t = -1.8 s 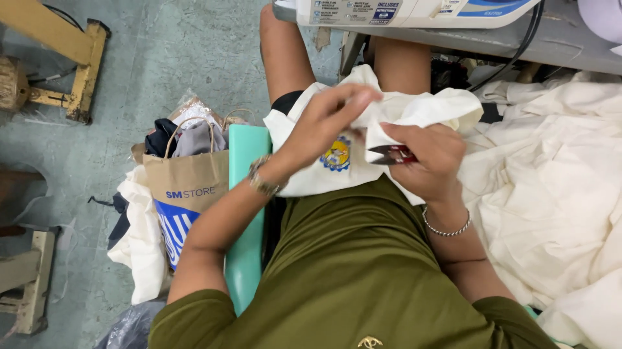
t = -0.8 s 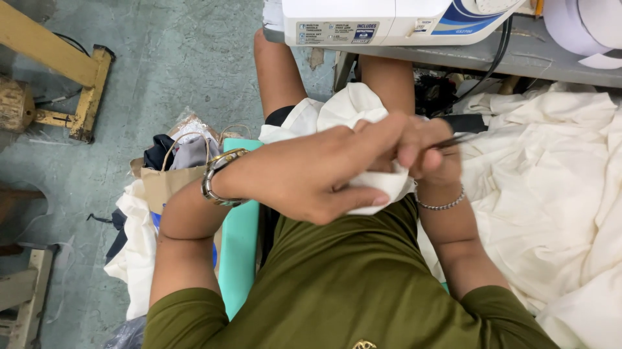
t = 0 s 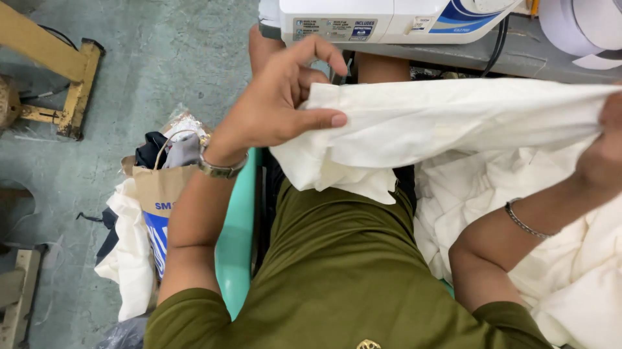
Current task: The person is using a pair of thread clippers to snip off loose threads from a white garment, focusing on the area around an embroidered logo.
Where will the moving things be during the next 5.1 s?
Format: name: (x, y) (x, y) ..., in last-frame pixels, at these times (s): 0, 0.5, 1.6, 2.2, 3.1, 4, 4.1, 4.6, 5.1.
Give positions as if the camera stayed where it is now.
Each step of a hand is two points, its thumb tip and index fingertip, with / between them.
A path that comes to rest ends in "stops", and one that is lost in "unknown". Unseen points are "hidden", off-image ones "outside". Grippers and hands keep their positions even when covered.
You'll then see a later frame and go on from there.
white garment with embroidered logo: (398, 126) (375, 132) (358, 143) (360, 141) (359, 140) (357, 141) (358, 142) (351, 134) (354, 138)
red thread clippers: hidden hidden (386, 134) (405, 138) (394, 137) (396, 136) (396, 137) (409, 138) (404, 147)
left hand: (349, 117)/(339, 75) (345, 136)/(352, 126) (350, 132)/(357, 129) (350, 140)/(356, 138) (344, 127)/(356, 125) (347, 131)/(363, 127) (347, 132)/(361, 128) (314, 115)/(328, 109) (335, 121)/(350, 100)
right hand: outside/(601, 127) (609, 86)/(563, 91) (378, 142)/(384, 135) (374, 149)/(391, 118) (378, 143)/(393, 138) (386, 137)/(395, 140) (387, 135)/(394, 140) (392, 125)/(395, 128) (392, 137)/(390, 148)

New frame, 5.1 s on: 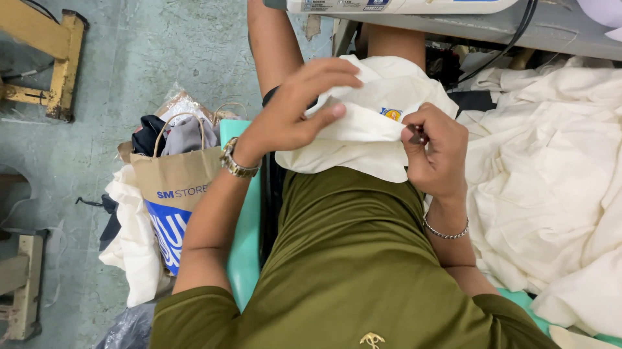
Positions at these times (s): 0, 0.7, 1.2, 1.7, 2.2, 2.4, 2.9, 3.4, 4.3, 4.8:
white garment with embroidered logo: (364, 124) (353, 123) (349, 125) (350, 130) (350, 128) (349, 124) (352, 123) (355, 120) (359, 122) (354, 124)
red thread clippers: (418, 134) (384, 107) (380, 114) (373, 118) (377, 122) (387, 123) (389, 120) (396, 106) (401, 117) (395, 115)
left hand: (344, 106)/(361, 83) (337, 89)/(346, 108) (342, 97)/(351, 111) (343, 103)/(352, 119) (341, 106)/(353, 120) (337, 99)/(350, 114) (336, 100)/(351, 113) (339, 104)/(352, 115) (348, 119)/(360, 95) (347, 99)/(357, 104)
right hand: (406, 123)/(403, 134) (372, 112)/(382, 106) (366, 118)/(378, 114) (359, 125)/(374, 119) (364, 124)/(377, 122) (374, 126)/(382, 122) (390, 115)/(383, 126) (389, 115)/(386, 114) (375, 118)/(376, 118) (380, 118)/(388, 121)

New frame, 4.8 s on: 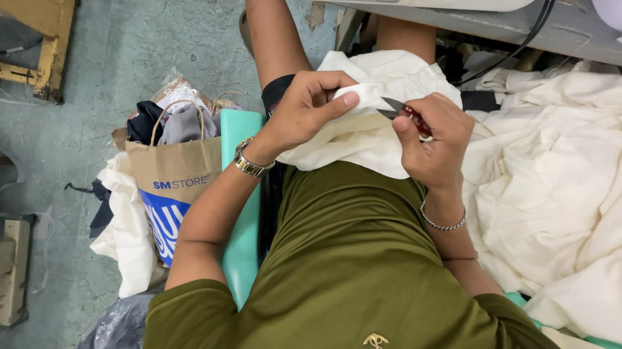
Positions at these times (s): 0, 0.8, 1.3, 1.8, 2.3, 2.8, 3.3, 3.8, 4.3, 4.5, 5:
white garment with embroidered logo: (364, 121) (364, 121) (364, 118) (362, 118) (364, 118) (366, 118) (366, 118) (361, 117) (379, 116) (372, 117) (363, 128)
red thread clippers: (407, 113) (399, 113) (399, 119) (396, 117) (397, 114) (400, 112) (413, 108) (418, 104) (429, 99) (431, 102) (396, 117)
left hand: (360, 95)/(369, 101) (362, 98)/(378, 104) (346, 89)/(368, 94) (347, 89)/(368, 92) (351, 89)/(371, 94) (351, 91)/(371, 94) (355, 101)/(370, 103) (335, 103)/(339, 106) (370, 114)/(379, 124) (357, 101)/(368, 114) (365, 107)/(371, 113)
right hand: (393, 117)/(399, 119) (387, 111)/(392, 120) (396, 111)/(390, 131) (388, 112)/(388, 126) (391, 108)/(388, 123) (400, 106)/(392, 123) (410, 107)/(398, 113) (401, 106)/(394, 109) (408, 104)/(405, 91) (433, 111)/(409, 99) (380, 125)/(392, 115)

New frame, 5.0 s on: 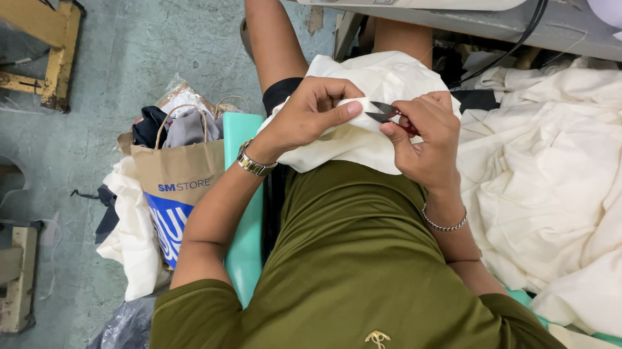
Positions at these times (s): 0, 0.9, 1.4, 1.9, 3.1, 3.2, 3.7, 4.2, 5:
white garment with embroidered logo: (362, 126) (368, 120) (365, 117) (364, 117) (375, 110) stops
red thread clippers: (394, 115) (393, 120) (402, 128) (396, 120) (355, 165) (378, 157) (389, 130) stops
left hand: (363, 106)/(369, 112) (365, 116)/(370, 112) (357, 101)/(374, 104) (360, 102)/(378, 105) (368, 129)/(365, 126) (366, 129)/(370, 119) (361, 135)/(362, 126) (361, 140)/(371, 122) (359, 139)/(382, 99)
right hand: (379, 124)/(390, 113) (378, 122)/(387, 120) (391, 126)/(393, 134) (381, 123)/(389, 125) (339, 164)/(347, 154) (356, 179)/(362, 144) (369, 135)/(383, 129) (376, 134)/(385, 138) (375, 125)/(384, 138)

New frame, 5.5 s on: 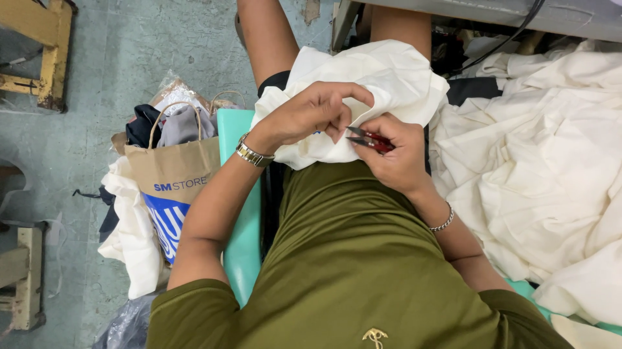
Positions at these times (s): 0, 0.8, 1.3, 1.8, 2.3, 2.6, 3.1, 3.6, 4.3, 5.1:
white garment with embroidered logo: (369, 105) (365, 107) (361, 105) (361, 103) (361, 103) (361, 104) (363, 105) (368, 105) (367, 113) (349, 109)
red thread clippers: (371, 140) (343, 166) (387, 120) (382, 124) (383, 125) (386, 125) (387, 130) (390, 127) (416, 120) (405, 100)
left hand: (334, 91)/(373, 100) (356, 117)/(359, 108) (356, 126)/(359, 109) (357, 132)/(361, 115) (357, 132)/(363, 115) (357, 131)/(363, 110) (359, 135)/(366, 113) (359, 146)/(367, 127) (354, 139)/(380, 113) (331, 81)/(324, 96)
right hand: (350, 138)/(360, 137) (329, 171)/(338, 162) (369, 122)/(381, 120) (365, 125)/(375, 125) (367, 123)/(375, 129) (370, 123)/(379, 128) (370, 130)/(378, 131) (375, 113)/(374, 115) (402, 106)/(407, 97) (387, 100)/(374, 109)

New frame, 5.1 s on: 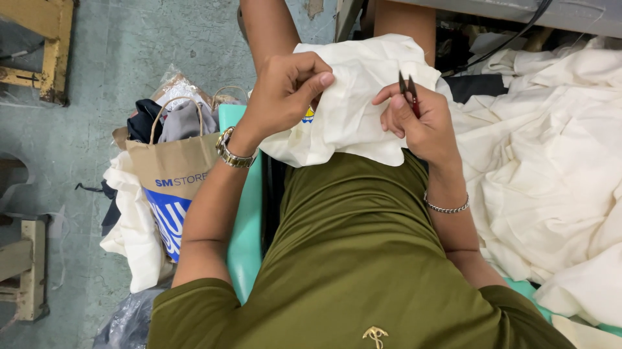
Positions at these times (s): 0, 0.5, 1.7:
white garment with embroidered logo: (352, 105) (351, 86) (398, 95)
red thread clippers: (409, 96) (403, 92) outside
left hand: (334, 76)/(327, 91) (363, 114)/(358, 125) (312, 114)/(301, 112)
right hand: (391, 96)/(378, 105) (392, 127)/(360, 85) (616, 39)/(615, 85)

